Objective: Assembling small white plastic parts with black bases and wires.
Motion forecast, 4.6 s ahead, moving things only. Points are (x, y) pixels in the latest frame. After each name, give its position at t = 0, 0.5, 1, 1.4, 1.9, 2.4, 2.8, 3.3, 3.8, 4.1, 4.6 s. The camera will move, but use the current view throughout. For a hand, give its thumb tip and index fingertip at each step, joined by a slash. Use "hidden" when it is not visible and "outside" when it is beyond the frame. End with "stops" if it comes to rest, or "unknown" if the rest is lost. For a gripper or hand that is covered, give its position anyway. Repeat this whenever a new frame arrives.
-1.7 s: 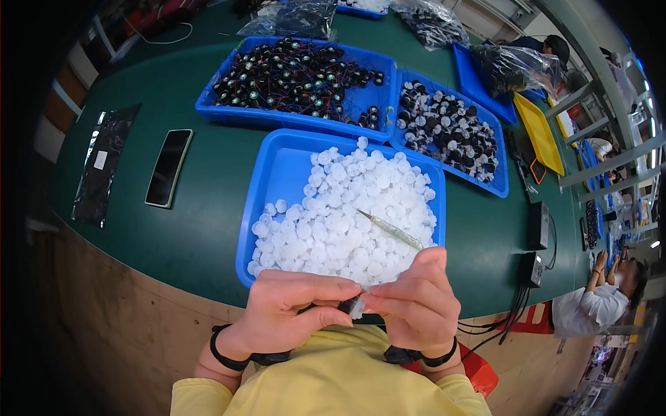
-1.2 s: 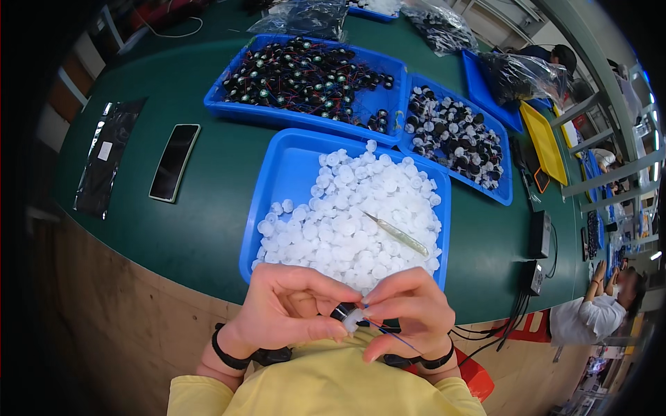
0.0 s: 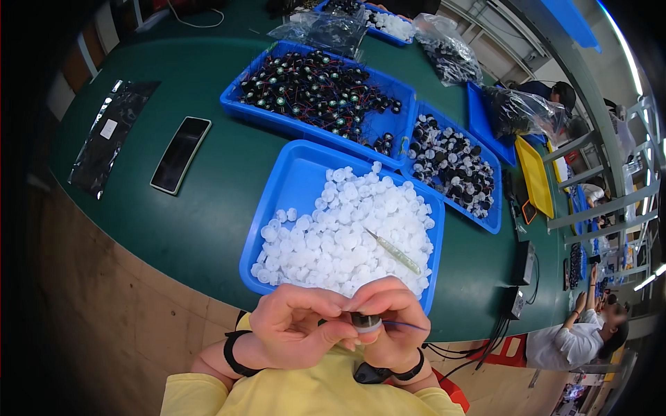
black wired base with white cap: (365, 320) (394, 309) (397, 295) (415, 308) (399, 328) (370, 331) (358, 324) (362, 335) (357, 326) (362, 337) hidden
left hand: (345, 327)/(330, 304) (375, 320)/(361, 309) (346, 304)/(343, 295) (328, 292)/(319, 278) (360, 342)/(367, 279) (364, 341)/(369, 268) (357, 334)/(364, 273) (351, 337)/(359, 276) (347, 323)/(350, 271) (354, 320)/(356, 275) (284, 206)/(289, 189)
right hand: (359, 327)/(359, 304) (395, 318)/(387, 289) (417, 311)/(389, 278) (423, 319)/(400, 302) (386, 323)/(386, 317) (345, 337)/(353, 318) (350, 328)/(348, 313) (341, 339)/(349, 321) (337, 345)/(348, 312) (346, 343)/(360, 317) (466, 185)/(472, 172)

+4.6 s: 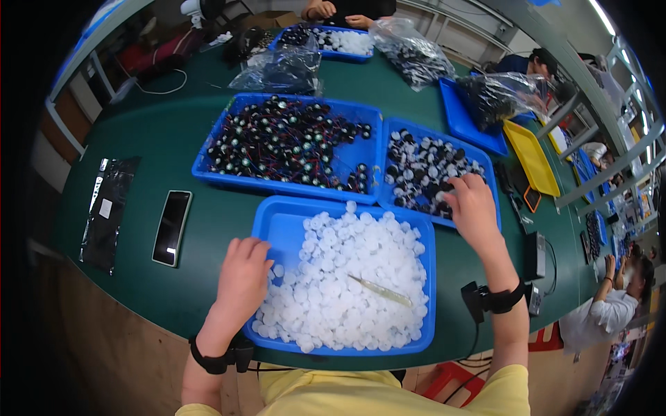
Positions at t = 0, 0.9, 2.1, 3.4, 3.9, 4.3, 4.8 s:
white plastic cap: hidden hidden hidden (308, 367) (306, 326) (306, 369) (305, 346)
black base with wires: hidden hidden (372, 375) (346, 378) (399, 381) (403, 392) (392, 381)
left hand: (267, 266)/(267, 250) (281, 276)/(277, 268) (355, 359)/(348, 369) (335, 377)/(335, 375) (309, 333)/(329, 322) (297, 372)/(316, 356) (297, 352)/(303, 329)
right hand: (447, 198)/(451, 183) (361, 173)/(351, 171) (378, 376)/(371, 378) (357, 377)/(350, 370) (372, 372)/(369, 372) (374, 379)/(376, 378) (365, 368)/(365, 364)

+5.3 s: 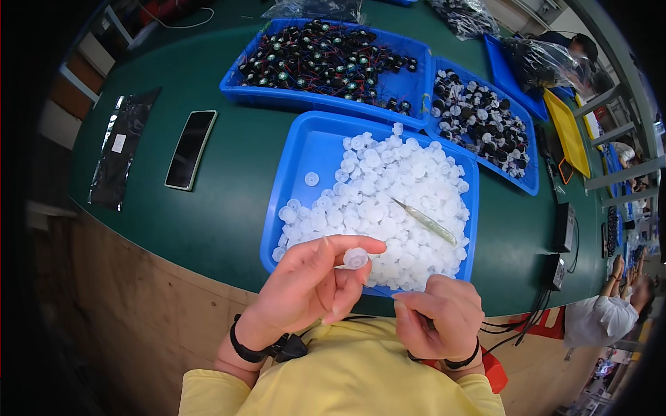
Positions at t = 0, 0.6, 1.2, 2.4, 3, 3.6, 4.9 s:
white plastic cap: (356, 258) (357, 283) (357, 287) (354, 289) (354, 283) (356, 271) (356, 268)
black base with wires: (429, 323) (422, 334) hidden hidden (405, 316) (400, 308) (393, 303)
left hand: (339, 250)/(373, 248) (345, 284)/(365, 271) (351, 291)/(363, 277) (348, 297)/(364, 279) (347, 290)/(358, 275) (345, 276)/(364, 265) (343, 270)/(360, 264)
right hand: (401, 301)/(404, 296) (399, 305)/(404, 298) (404, 306)/(403, 302) (403, 316)/(394, 296) (391, 293)/(392, 275) (386, 287)/(386, 275) (375, 278)/(382, 270)

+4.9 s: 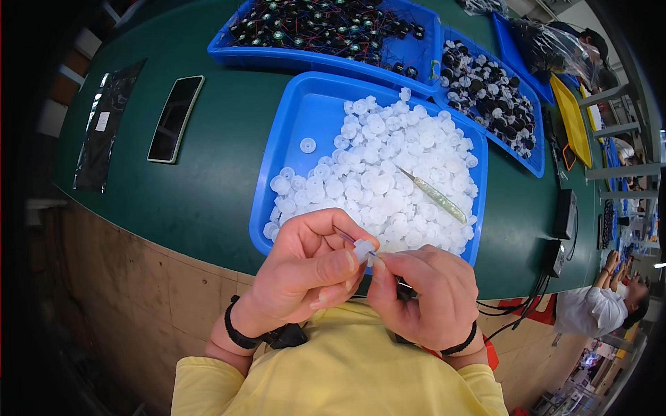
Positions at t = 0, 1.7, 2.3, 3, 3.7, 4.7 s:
white plastic cap: (363, 250) (358, 260) (363, 251) (395, 282) (399, 273) (398, 295)
black base with wires: (405, 290) (396, 283) (380, 244) (377, 278) (389, 266) (389, 287)
left hand: (349, 252)/(367, 245) (349, 280)/(357, 248) (367, 269)/(363, 230) (380, 280)/(375, 243) (380, 281)/(394, 243) (376, 293)/(395, 262)
right hand: (384, 261)/(394, 253) (379, 274)/(389, 258) (388, 277)/(403, 235) (406, 258)/(418, 258) (413, 269)/(419, 265) (420, 289)/(418, 280)

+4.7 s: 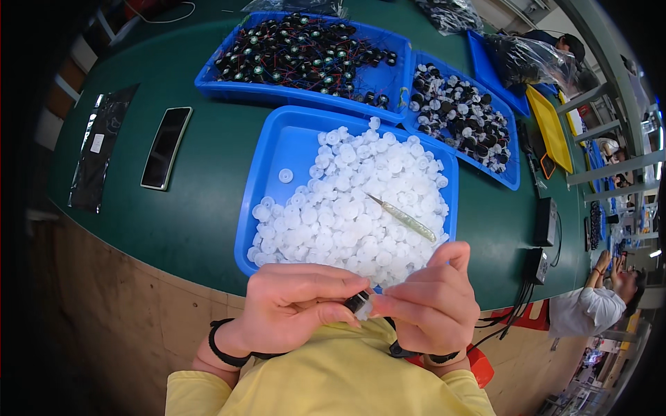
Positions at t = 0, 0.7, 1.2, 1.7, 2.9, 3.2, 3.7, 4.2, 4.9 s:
white plastic cap: (364, 309) (362, 323) (371, 303) (374, 316) (427, 316) (449, 303) (450, 340) (451, 304) (354, 329)
black base with wires: (356, 302) (353, 315) (367, 294) (371, 306) (429, 301) (453, 288) (452, 328) (450, 295) (349, 321)
left hand: (345, 308)/(361, 279) (349, 327)/(363, 247) (356, 308)/(365, 253) (356, 315)/(336, 284) (377, 330)/(360, 335) (386, 329)/(394, 337) (378, 351)/(393, 360) (352, 320)/(351, 310) (340, 337)/(348, 256)
right hand: (387, 303)/(380, 295) (355, 338)/(340, 303) (361, 316)/(361, 280) (370, 331)/(364, 290) (430, 340)/(423, 287) (453, 331)/(450, 275) (445, 369)/(446, 315) (463, 304)/(448, 284) (345, 316)/(339, 301)

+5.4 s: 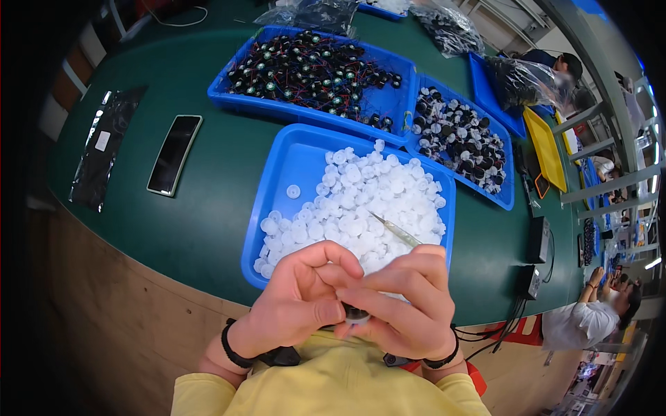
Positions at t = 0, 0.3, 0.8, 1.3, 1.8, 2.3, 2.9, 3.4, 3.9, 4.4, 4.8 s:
white plastic cap: (357, 319) (375, 318) hidden hidden hidden hidden hidden hidden hidden hidden hidden
black base with wires: (355, 311) (375, 310) (472, 170) hidden hidden hidden hidden hidden hidden hidden hidden
white plastic cap: (293, 191) (293, 191) (294, 192) (272, 180) (264, 202) (335, 261) hidden hidden (336, 274) (324, 298) (323, 299)
black base with wires: hidden hidden hidden hidden (394, 82) (396, 256) (364, 316) (369, 305) (392, 305) (387, 318) (366, 318)
left hand: (344, 314)/(359, 267) (360, 304)/(373, 263) (284, 195)/(290, 183) (272, 183)/(276, 174) (256, 200)/(265, 195) (311, 251)/(351, 266) (359, 286)/(352, 311) (355, 297)/(349, 299) (330, 279)/(348, 251) (309, 295)/(336, 276) (302, 291)/(344, 284)
right hand: (353, 328)/(354, 290) (359, 325)/(368, 290) (465, 178)/(476, 161) (398, 133)/(390, 125) (396, 91)/(394, 80) (387, 258)/(401, 237) (366, 324)/(376, 304) (375, 304)/(376, 289) (388, 303)/(386, 292) (384, 315)/(386, 306) (380, 316)/(371, 312)

